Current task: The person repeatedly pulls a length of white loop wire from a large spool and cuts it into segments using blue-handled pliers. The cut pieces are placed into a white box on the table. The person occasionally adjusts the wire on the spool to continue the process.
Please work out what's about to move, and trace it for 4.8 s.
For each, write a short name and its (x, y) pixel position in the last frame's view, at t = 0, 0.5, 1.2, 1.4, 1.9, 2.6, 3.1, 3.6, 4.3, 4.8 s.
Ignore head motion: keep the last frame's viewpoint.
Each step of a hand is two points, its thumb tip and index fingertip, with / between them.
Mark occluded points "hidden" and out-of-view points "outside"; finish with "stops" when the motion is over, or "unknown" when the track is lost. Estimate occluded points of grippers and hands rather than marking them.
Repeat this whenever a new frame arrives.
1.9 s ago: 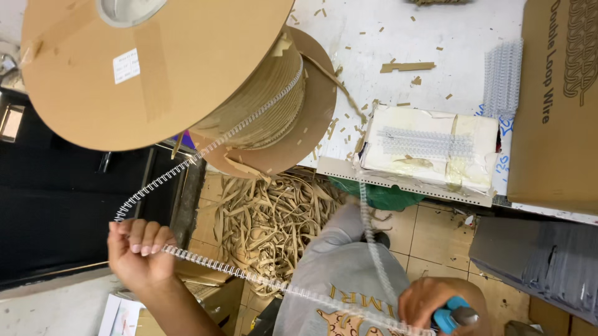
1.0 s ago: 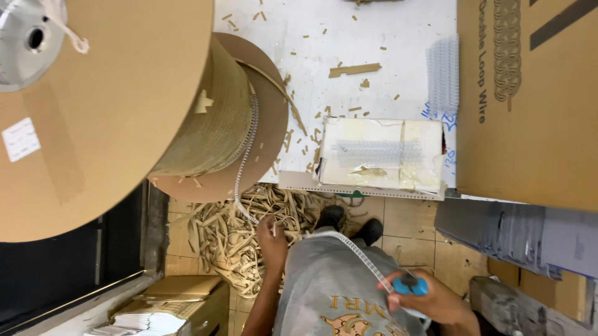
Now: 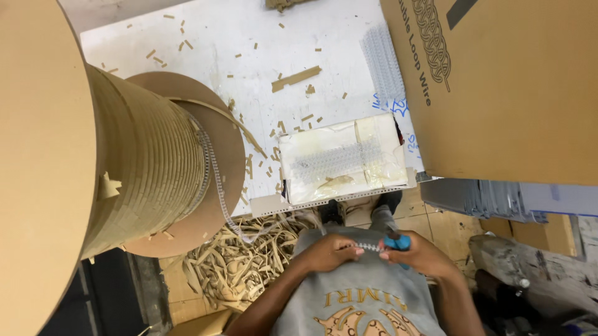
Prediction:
blue-handled pliers: (397, 243) (407, 234) (408, 202) (400, 208) (406, 205) (408, 196) (412, 197) (381, 209) (351, 213) (418, 197)
long white loop wire strand: (280, 224) (278, 220) (273, 220) (278, 221) (270, 234) (258, 224) (258, 220) (255, 222) (254, 221) (262, 226)
left hand: (362, 250)/(355, 263) (365, 234)/(365, 245) (348, 222)/(355, 229) (353, 226)/(364, 229) (348, 227)/(353, 233) (333, 216)/(332, 226) (330, 211)/(330, 224) (333, 202)/(334, 214) (343, 198)/(346, 206) (344, 198)/(341, 202)
right hand: (380, 254)/(382, 253) (390, 242)/(394, 243) (396, 192)/(397, 196) (387, 198)/(385, 201) (396, 195)/(395, 195) (398, 184)/(398, 190) (399, 185)/(400, 191) (367, 207)/(367, 219) (344, 219)/(353, 227) (405, 185)/(401, 194)

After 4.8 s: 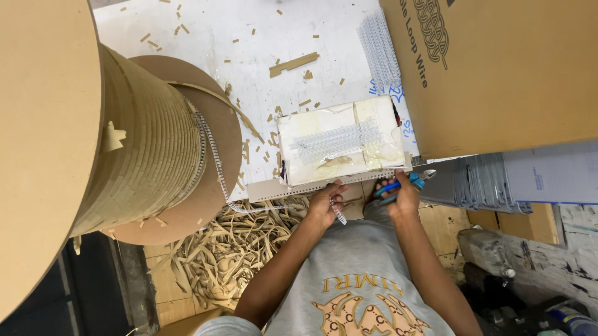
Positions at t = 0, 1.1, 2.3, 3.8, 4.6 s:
blue-handled pliers: (411, 180) (387, 156) (412, 179) (346, 196) (412, 184)
short white loop wire segment: (369, 176) (335, 145) hidden hidden hidden
left hand: (339, 183)/(336, 186) (295, 167)/(296, 156) (329, 192)/(327, 207) (332, 187)/(334, 188) (339, 183)/(339, 183)
right hand: (399, 169)/(395, 178) (371, 155)/(359, 154) (392, 172)/(399, 175) (340, 205)/(344, 204) (402, 172)/(394, 178)

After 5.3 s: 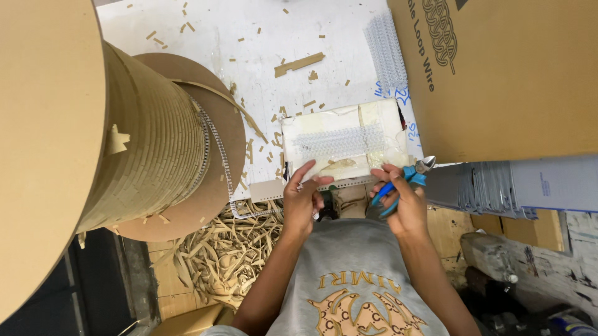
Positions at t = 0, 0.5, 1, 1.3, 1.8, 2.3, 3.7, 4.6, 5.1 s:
blue-handled pliers: (411, 175) (387, 188) (418, 184) (417, 181) (372, 200) (348, 199) (423, 184) (418, 174) (406, 166)
short white loop wire segment: hidden hidden hidden hidden hidden hidden (371, 181) (354, 175) (339, 150)
left hand: (315, 177)/(314, 161) (313, 177)/(321, 168) (347, 212)/(348, 219) (334, 200)/(331, 213) (333, 190)/(341, 199) (333, 188)/(338, 198) (341, 185)/(339, 189) (318, 178)/(322, 170) (294, 166)/(295, 152)
right hand: (391, 172)/(385, 166) (364, 196)/(364, 189) (399, 175)/(400, 180) (397, 175)/(402, 178) (361, 208)/(365, 209) (349, 207)/(347, 202) (404, 173)/(403, 180) (397, 166)/(397, 164) (388, 162)/(385, 154)

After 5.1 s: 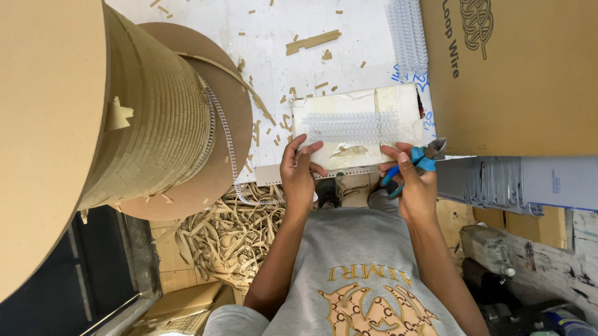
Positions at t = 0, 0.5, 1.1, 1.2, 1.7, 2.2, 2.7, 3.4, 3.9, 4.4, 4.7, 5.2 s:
blue-handled pliers: (420, 158) (381, 195) (437, 175) (438, 176) (435, 175) (374, 192) (357, 189) (434, 176) (437, 177) (410, 165) (375, 192) (434, 176)
long white loop wire strand: (259, 203) (265, 197) (256, 217) (251, 228) (261, 210) (265, 205) (263, 205) (264, 205) (265, 206) (263, 197) (267, 208) (256, 211)
short white loop wire segment: hidden hidden hidden hidden hidden hidden hidden (383, 170) (368, 174) (351, 135) (351, 135) hidden
left hand: (302, 151)/(304, 137) (374, 173)/(376, 190) (340, 195)/(337, 198) (340, 191)/(337, 195) (338, 177)/(339, 192) (339, 180)/(346, 187) (343, 176)/(350, 181) (350, 176)/(349, 176) (328, 179)/(332, 169) (312, 164)/(315, 149) (356, 175)/(367, 195) (346, 196)/(339, 205)
right hand: (402, 153)/(399, 144) (355, 204)/(358, 201) (413, 168)/(420, 169) (415, 167)/(421, 168) (413, 167)/(417, 169) (360, 199)/(363, 196) (349, 196)/(354, 203) (422, 163)/(416, 169) (414, 170)/(414, 173) (387, 164)/(383, 155) (348, 200)/(355, 200) (411, 167)/(420, 170)

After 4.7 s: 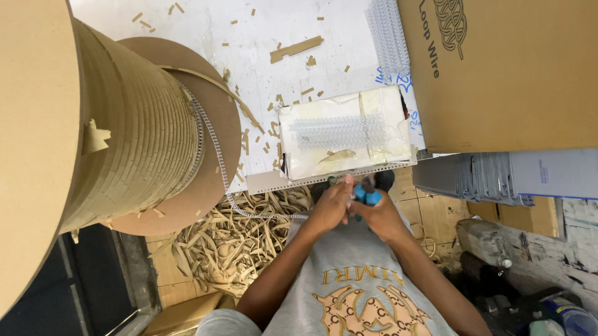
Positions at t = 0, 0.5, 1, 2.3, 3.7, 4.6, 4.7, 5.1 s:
blue-handled pliers: (366, 194) (424, 174) (421, 172) (351, 195) (420, 176) (404, 161) (402, 161) (365, 202)
long white loop wire strand: (260, 217) (250, 220) (250, 228) (261, 221) (259, 219) (256, 208) stops
short white loop wire segment: hidden hidden hidden hidden (369, 177) (340, 140) stops
left hand: (346, 178)/(358, 197) (338, 200)/(332, 209) (329, 187)/(329, 200) (333, 182)/(340, 186) (341, 181)/(345, 184) (305, 168)/(310, 152) (303, 166)/(307, 150) (351, 185)/(361, 190)
right hand: (340, 203)/(347, 203) (401, 167)/(409, 169) (398, 167)/(405, 168) (346, 204)/(347, 197) (399, 169)/(399, 175) (386, 159)/(380, 148) (382, 160)/(376, 147) (343, 210)/(350, 208)

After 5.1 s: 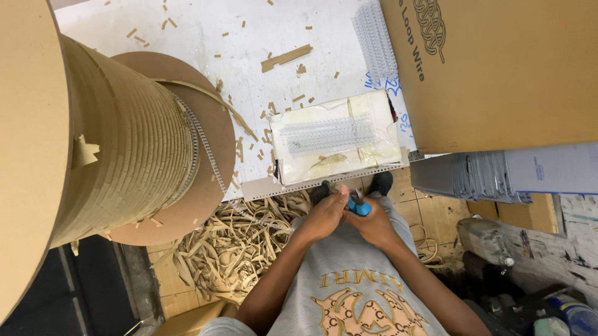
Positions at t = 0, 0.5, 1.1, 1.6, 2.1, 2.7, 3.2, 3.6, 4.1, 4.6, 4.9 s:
blue-handled pliers: (359, 205) (416, 175) (415, 175) (345, 196) (341, 195) (403, 183) (406, 176) (412, 178) (407, 182) (398, 187) (397, 189)
long white loop wire strand: (252, 217) (254, 188) (257, 184) (259, 187) (260, 186) (262, 180) (263, 180) (260, 186) stops
short white loop wire segment: hidden hidden hidden hidden hidden (359, 177) (363, 178) (362, 184) (357, 195) stops
left hand: (343, 189)/(354, 193) (332, 209)/(325, 219) (326, 184)/(328, 200) (328, 186)/(329, 203) (332, 188)/(335, 194) (330, 180)/(334, 185) (332, 181)/(332, 183) (333, 186)/(335, 188) (331, 192)/(334, 192) (336, 185)/(339, 187) (337, 184)/(338, 195)
right hand: (338, 214)/(345, 211) (395, 169)/(399, 168) (395, 170)/(399, 174) (338, 202)/(338, 193) (335, 201)/(342, 207) (387, 174)/(386, 180) (396, 164)/(395, 170) (393, 175)/(394, 175) (386, 181)/(388, 181) (380, 187)/(382, 189) (381, 190)/(382, 189)

